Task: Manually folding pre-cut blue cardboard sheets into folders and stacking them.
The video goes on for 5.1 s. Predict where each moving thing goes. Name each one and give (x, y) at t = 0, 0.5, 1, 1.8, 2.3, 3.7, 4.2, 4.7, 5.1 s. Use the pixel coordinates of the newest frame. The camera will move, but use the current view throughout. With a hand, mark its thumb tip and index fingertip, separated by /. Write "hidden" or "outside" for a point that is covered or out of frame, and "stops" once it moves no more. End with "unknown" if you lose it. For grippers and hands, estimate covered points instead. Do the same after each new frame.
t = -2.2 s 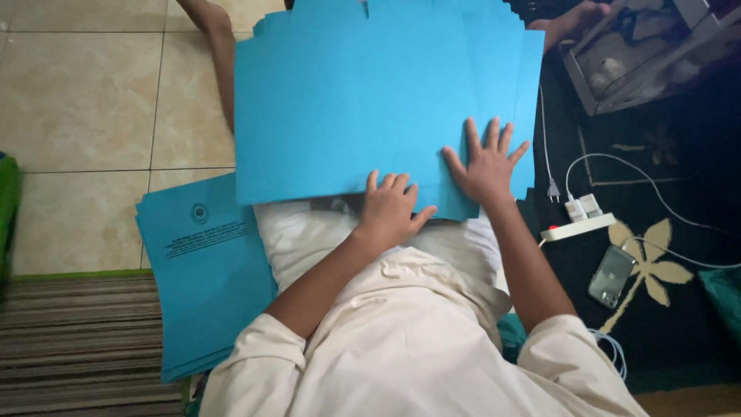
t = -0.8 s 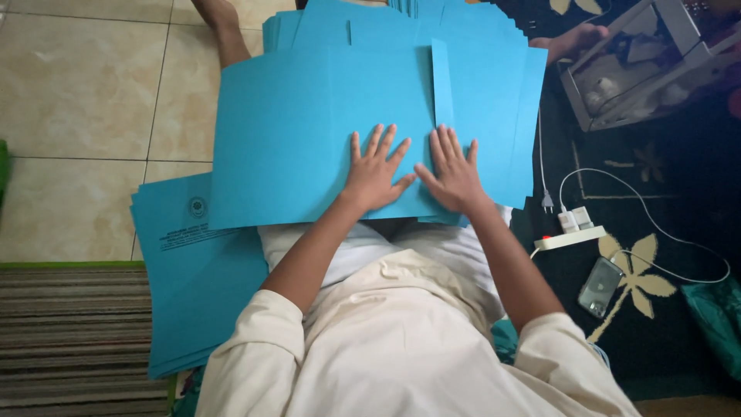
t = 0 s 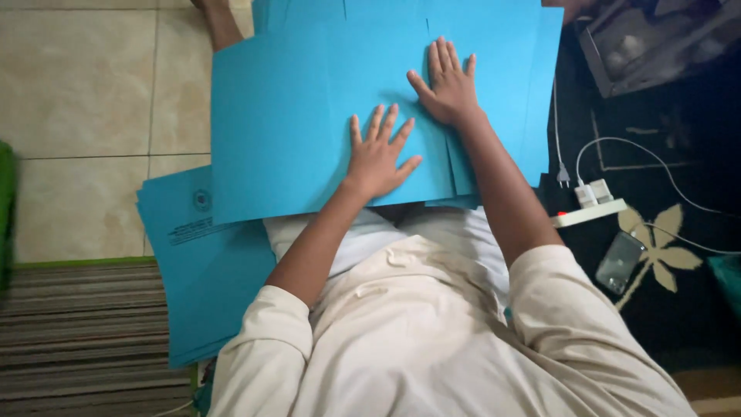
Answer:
blue cardboard folder: (338, 116) (335, 118) (348, 147) (352, 162) (352, 164) (352, 163) (347, 165) (352, 168) (354, 165)
left hand: (419, 157)/(412, 119) (419, 161)/(412, 123) (433, 194)/(426, 161) (364, 29)/(367, 36) (450, 99)/(450, 77) (405, 107)/(389, 68) (404, 109)/(387, 69) (400, 118)/(383, 65) (261, 171)/(225, 163)
right hand: (410, 74)/(432, 43) (425, 190)/(447, 145) (499, 146)/(497, 130) (440, 97)/(465, 63) (446, 98)/(443, 79) (436, 119)/(458, 94) (436, 136)/(458, 107) (431, 96)/(456, 71) (431, 97)/(453, 68)

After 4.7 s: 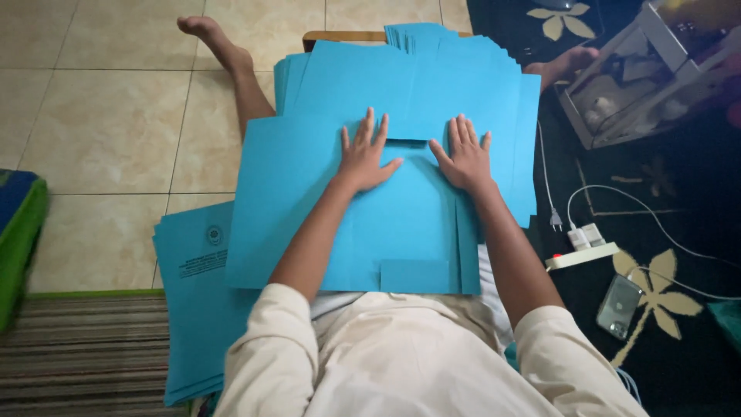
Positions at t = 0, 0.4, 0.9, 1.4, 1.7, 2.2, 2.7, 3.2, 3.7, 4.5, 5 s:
blue cardboard folder: (357, 205) (359, 203) (363, 182) (411, 150) (418, 155) (422, 156) (417, 156) (418, 155) (423, 160) (433, 178) (434, 180)
left hand: (401, 161)/(386, 116) (273, 205)/(240, 198) (136, 200)/(194, 148) (411, 234)/(407, 176) (428, 244)/(439, 192) (429, 196)/(417, 163) (401, 167)/(384, 132) (404, 163)/(383, 129) (407, 173)/(383, 139) (407, 137)/(379, 108) (419, 166)/(393, 131)
right hand: (428, 143)/(450, 122) (428, 143)/(448, 120) (433, 138)/(450, 113) (442, 106)/(452, 86) (516, 73)/(511, 64) (423, 133)/(446, 104) (380, 138)/(383, 107) (391, 95)/(407, 70) (440, 125)/(469, 103) (435, 136)/(465, 111) (436, 137)/(465, 111)

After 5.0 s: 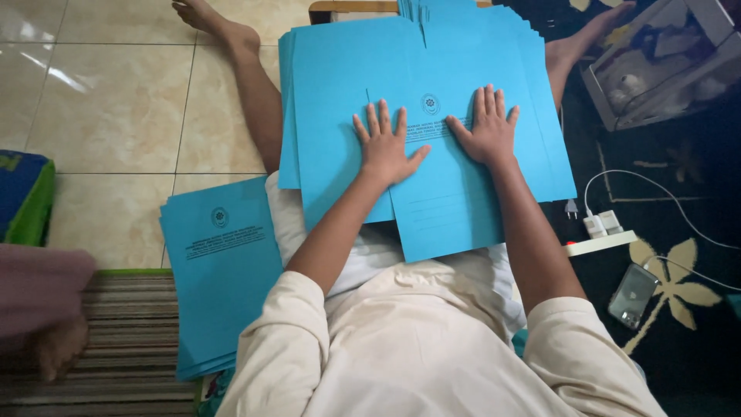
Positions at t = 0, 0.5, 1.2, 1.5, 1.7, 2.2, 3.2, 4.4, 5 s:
blue cardboard folder: (442, 164) (439, 166) (441, 167) (435, 167) (437, 167) (444, 135) (442, 106) (435, 107) (271, 190)
left hand: (427, 149)/(401, 112) (431, 140)/(404, 98) (431, 168)/(404, 120) (430, 161)/(399, 115) (431, 160)/(399, 115) (425, 160)/(404, 112) (479, 175)/(474, 138) (410, 169)/(365, 139) (217, 250)/(205, 229)
right hand: (446, 118)/(478, 91) (446, 119)/(478, 90) (408, 114)/(432, 87) (398, 99)/(412, 69) (430, 105)/(453, 76) (433, 149)/(448, 118) (482, 143)/(499, 120) stops

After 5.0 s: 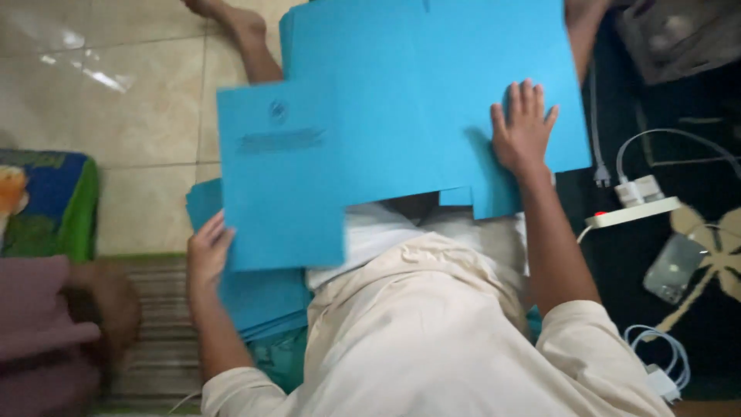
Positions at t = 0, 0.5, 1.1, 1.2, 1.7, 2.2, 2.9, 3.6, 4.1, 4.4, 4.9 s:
blue cardboard folder: (281, 174) (250, 245) (245, 252) stops
blue cardboard folder: (428, 93) (428, 93) (400, 74) (400, 77) (385, 72) (381, 75) (389, 72) (386, 73) (391, 71) (380, 81) (362, 89)
left hand: (234, 234)/(222, 215) (218, 294)/(212, 281) (232, 232)/(214, 212) (280, 217)/(269, 191) (406, 208)/(415, 190) (406, 203)/(412, 181) (496, 116)/(490, 77) (445, 193)/(431, 145) (443, 189)/(432, 144) (432, 186)/(423, 148) (440, 168)/(432, 137)
right hand: (494, 107)/(513, 84) (477, 106)/(509, 80) (470, 180)/(479, 126) (463, 197)/(475, 131) (452, 184)/(454, 134) (446, 182)/(446, 140) (476, 139)/(478, 113) (418, 122)/(433, 85) (444, 128)/(462, 89) (490, 126)/(537, 98) (476, 146)/(502, 119)

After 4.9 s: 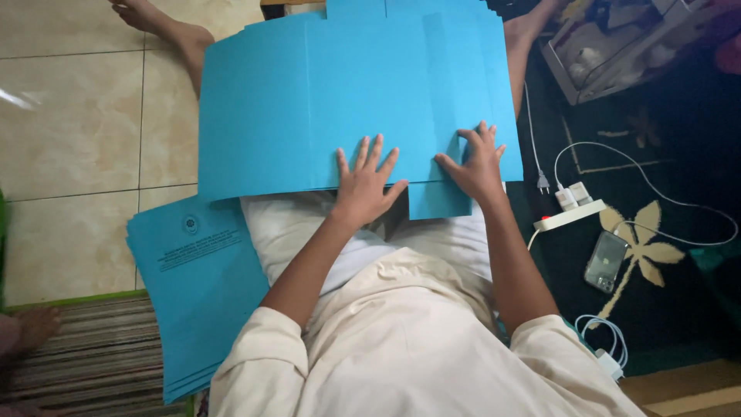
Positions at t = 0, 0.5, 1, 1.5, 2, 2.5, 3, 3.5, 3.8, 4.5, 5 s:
blue cardboard folder: (324, 107) (314, 104) (313, 102) (310, 104) (317, 143) (319, 155) (318, 153) (317, 159) (322, 153) (317, 156) (330, 189)
left hand: (407, 182)/(396, 152) (410, 189)/(401, 146) (410, 183)/(398, 143) (410, 186)/(399, 145) (401, 226)/(405, 191) (464, 163)/(440, 126) (459, 83)/(431, 66) (409, 134)/(400, 101) (403, 143)/(400, 106) (401, 145)/(398, 108) (408, 160)/(407, 134)
right hand: (437, 160)/(458, 134) (396, 143)/(414, 114) (384, 95)/(408, 63) (403, 211)/(417, 171) (438, 151)/(440, 130) (436, 156)/(445, 126) (425, 148)/(442, 130) (425, 150)/(432, 129) (402, 133)/(424, 106) (399, 145)/(423, 120) (411, 123)/(430, 95)

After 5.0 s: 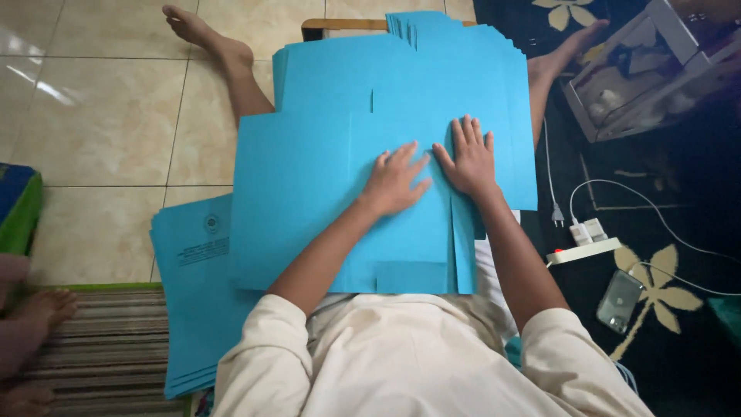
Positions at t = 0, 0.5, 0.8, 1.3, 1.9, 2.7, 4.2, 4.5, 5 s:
blue cardboard folder: (350, 203) (353, 200) (354, 202) (352, 200) (350, 198) (347, 198) (394, 182) (408, 175) (408, 179)
left hand: (428, 182)/(429, 158) (390, 114)/(355, 89) (419, 147)/(405, 126) (422, 137)/(406, 115) (386, 159)/(383, 119) (397, 149)/(377, 115) (375, 199)/(380, 160) (403, 199)/(399, 164) (403, 197)/(398, 163)
right hand: (434, 147)/(454, 123) (433, 148)/(454, 123) (432, 149)/(447, 123) (434, 147)/(445, 124) (349, 134)/(363, 107) (421, 130)/(427, 99) (426, 129)/(449, 102) (467, 116)/(463, 95) (406, 144)/(433, 112)

